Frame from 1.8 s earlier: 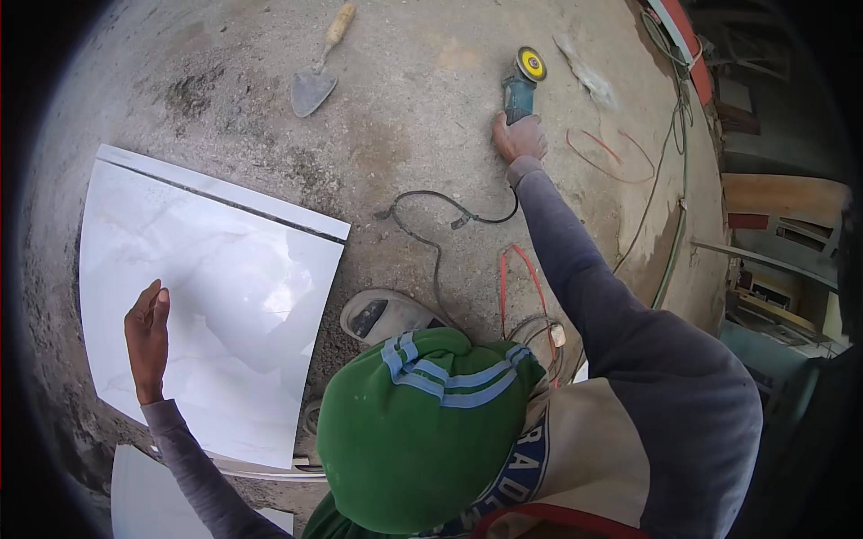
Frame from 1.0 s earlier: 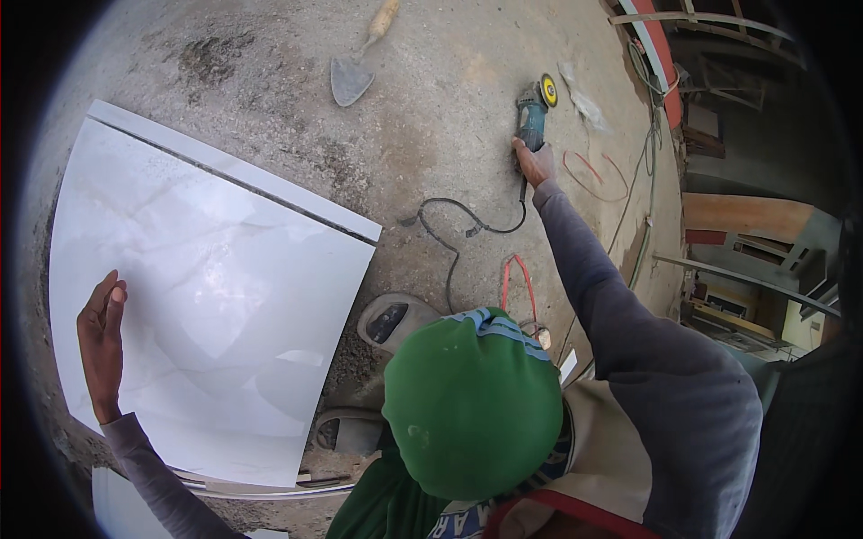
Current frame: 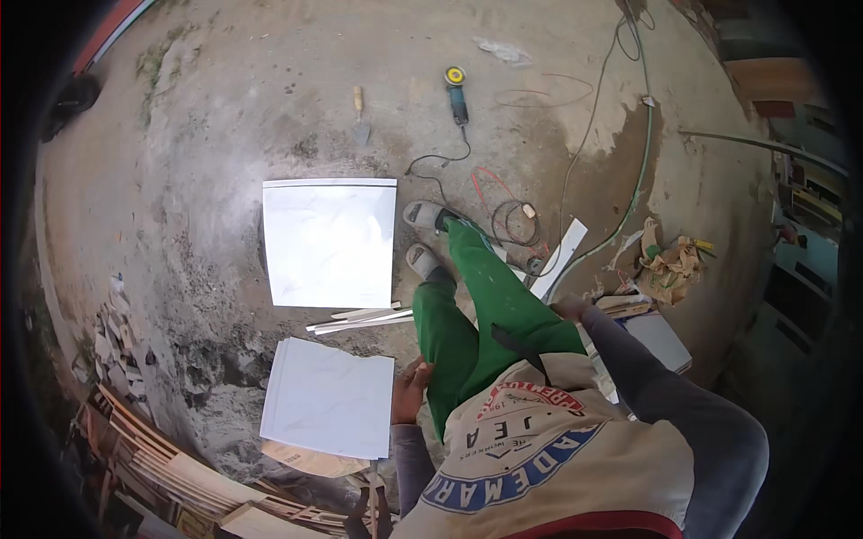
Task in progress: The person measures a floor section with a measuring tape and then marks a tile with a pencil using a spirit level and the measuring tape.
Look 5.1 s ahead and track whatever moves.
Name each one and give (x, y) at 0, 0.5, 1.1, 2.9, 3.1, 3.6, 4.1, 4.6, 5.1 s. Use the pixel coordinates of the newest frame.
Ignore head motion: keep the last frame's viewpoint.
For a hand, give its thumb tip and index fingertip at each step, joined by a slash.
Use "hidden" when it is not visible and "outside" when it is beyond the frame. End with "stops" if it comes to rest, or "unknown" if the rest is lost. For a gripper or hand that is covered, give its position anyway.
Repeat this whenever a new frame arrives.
green measuring tape strip: hidden hidden hidden (705, 278) (705, 278) (705, 278) (705, 278) (698, 277) (765, 265)
left hand: (427, 366)/(428, 358) (394, 367)/(395, 357) (451, 381)/(449, 377) (668, 75)/(656, 75) (661, 87)/(656, 87) (772, 155)/(765, 151) (769, 195)/(764, 189) (751, 218)/(747, 211) (753, 218)/(747, 212)
right hand: (542, 293)/(547, 296) (489, 266)/(491, 262) (471, 238)/(465, 232) (675, 219)/(667, 219) (640, 255)/(633, 256) (683, 238)/(673, 239) (690, 270)/(687, 269) (682, 277)/(679, 277) (752, 252)/(751, 252)

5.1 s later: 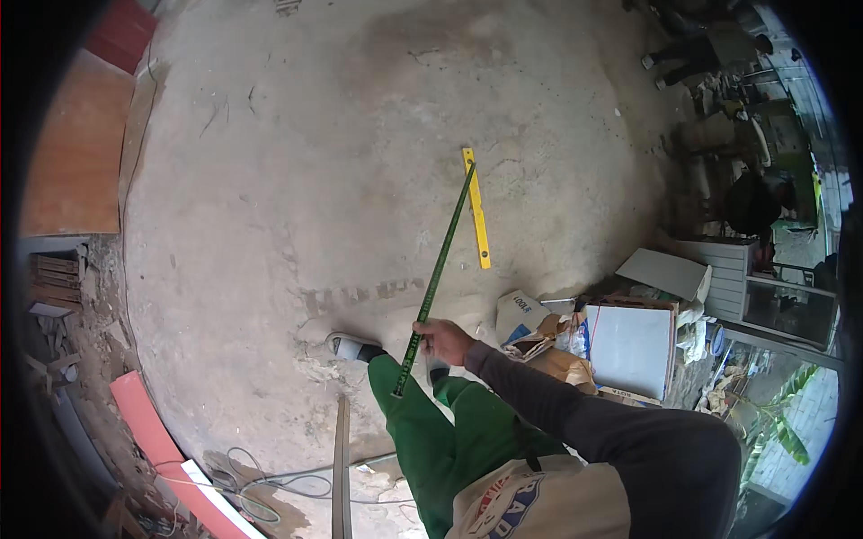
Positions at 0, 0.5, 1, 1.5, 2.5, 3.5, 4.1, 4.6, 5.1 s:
green measuring tape strip: (434, 280) (104, 311) (66, 405) hidden hidden hidden hidden hidden hidden
left hand: (396, 479)/(393, 477) (148, 403)/(149, 378) (77, 439)/(84, 426) (112, 505)/(113, 494) (104, 458)/(106, 454) unknown
right hand: (416, 325)/(417, 328) (153, 347)/(162, 356) (73, 352)/(67, 334) (68, 408)/(70, 401) unknown

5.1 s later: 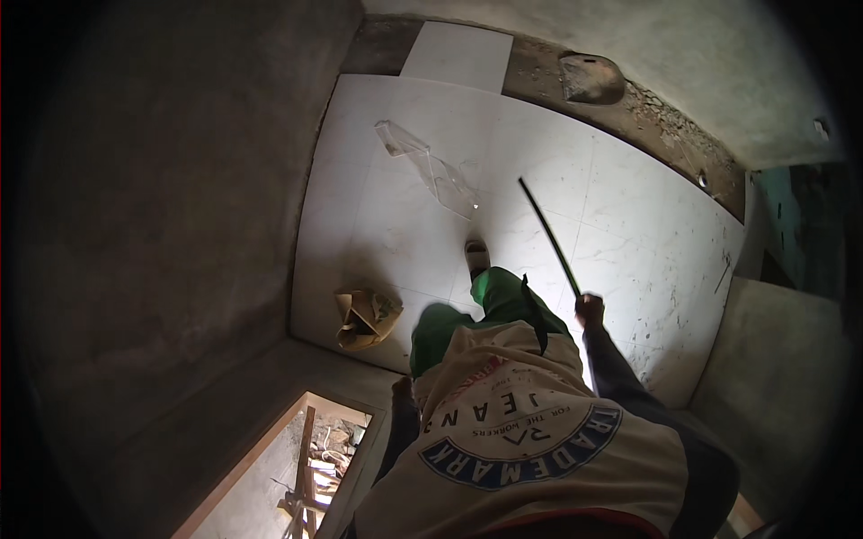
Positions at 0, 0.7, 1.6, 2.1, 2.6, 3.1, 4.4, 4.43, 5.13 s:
green measuring tape strip: (558, 252) (531, 107) (465, 17) (442, 29) (434, 24) (444, 15) stops
left hand: (424, 357)/(425, 359) (340, 141)/(346, 145) (358, 47)/(359, 54) (403, 30)/(407, 36) (397, 22)/(398, 24) (389, 18)/(390, 19) (392, 20)/(392, 19) stops
right hand: (596, 290)/(594, 296) (566, 149)/(562, 148) (480, 15)/(479, 18) (454, 30)/(453, 34) (472, 28)/(472, 29) (467, 16)/(468, 16) stops

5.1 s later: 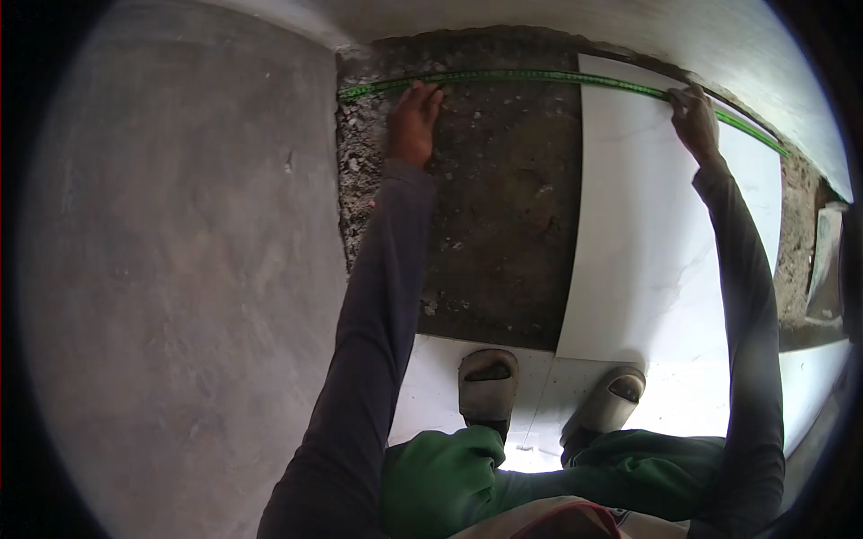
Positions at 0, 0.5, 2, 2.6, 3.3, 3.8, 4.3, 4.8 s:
green measuring tape strip: (593, 80) (595, 79) (591, 81) (589, 248) (564, 341) stops
left hand: (427, 95)/(426, 87) (405, 90)/(405, 86) (414, 92)/(415, 85) (479, 246)/(489, 249) (421, 329)/(426, 330) (411, 326)/(414, 323) (411, 326)/(413, 328) (418, 328)/(421, 335)
right hand: (676, 98)/(669, 88) (666, 98)/(660, 88) (668, 98)/(662, 86) (721, 264)/(716, 258) (671, 339)/(667, 338) (667, 341)/(663, 338) (664, 343)/(662, 341) (671, 338)/(668, 329)

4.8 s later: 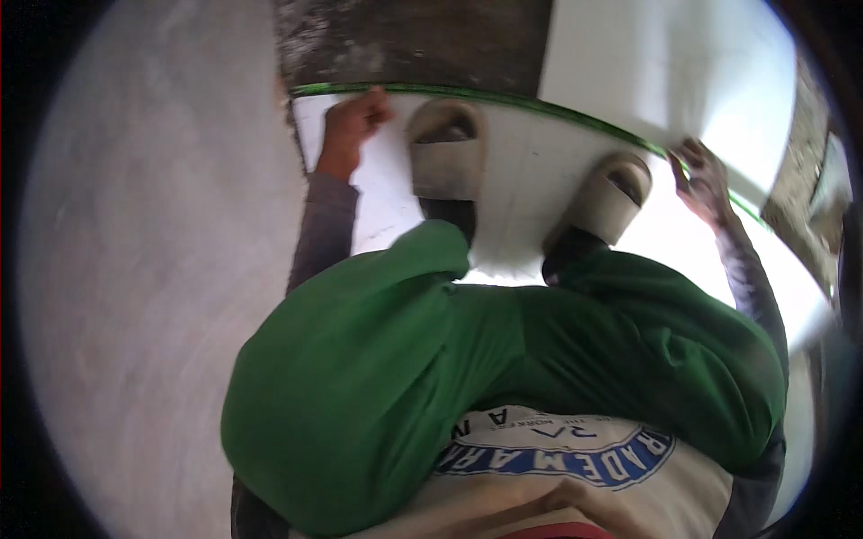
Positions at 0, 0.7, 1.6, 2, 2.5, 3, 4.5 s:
green measuring tape strip: (556, 109) (558, 106) (561, 85) (578, 96) (566, 98) (569, 82) (558, 134)
left hand: (378, 90)/(381, 101) (379, 86)/(384, 95) (396, 75)/(409, 82) (401, 77)/(414, 94) (396, 78)/(406, 93) (377, 78)/(390, 85) (375, 97)/(376, 108)
right hand: (677, 157)/(674, 147) (681, 151)/(679, 147) (703, 139)/(705, 140) (704, 144)/(695, 135) (700, 141)/(692, 132) (698, 123)/(692, 117) (678, 187)/(676, 186)

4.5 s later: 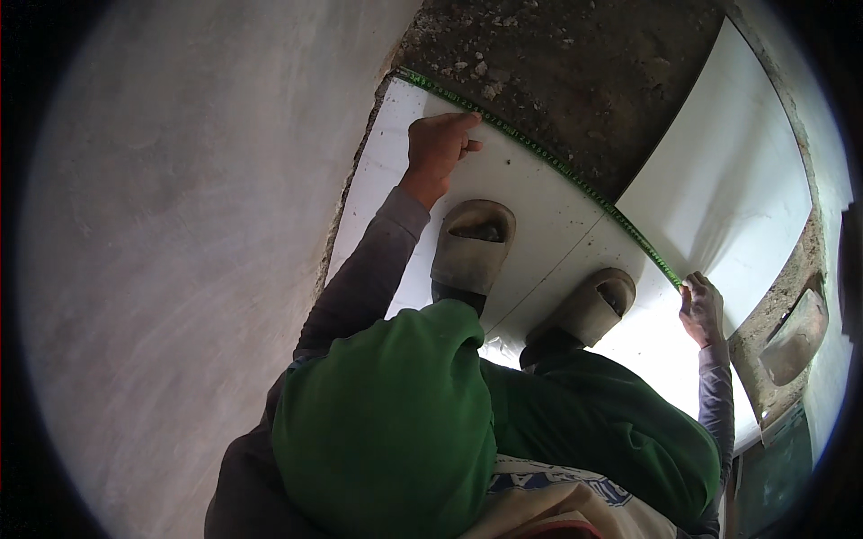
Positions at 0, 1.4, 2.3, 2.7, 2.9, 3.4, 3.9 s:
green measuring tape strip: (619, 217) (623, 212) (629, 212) (634, 209) (683, 205) (636, 183) (629, 196)
left hand: (479, 118)/(472, 129) (471, 117)/(469, 120) (456, 100)/(452, 97) (469, 98)/(469, 98) (576, 149)/(576, 135) (552, 113)/(550, 106) (461, 75)/(459, 81)
right hand: (688, 287)/(687, 287) (691, 278)/(691, 272) (687, 271)/(686, 270) (693, 265)/(693, 265) (720, 266)/(719, 265) (704, 274)/(702, 272) (704, 270)/(704, 269)

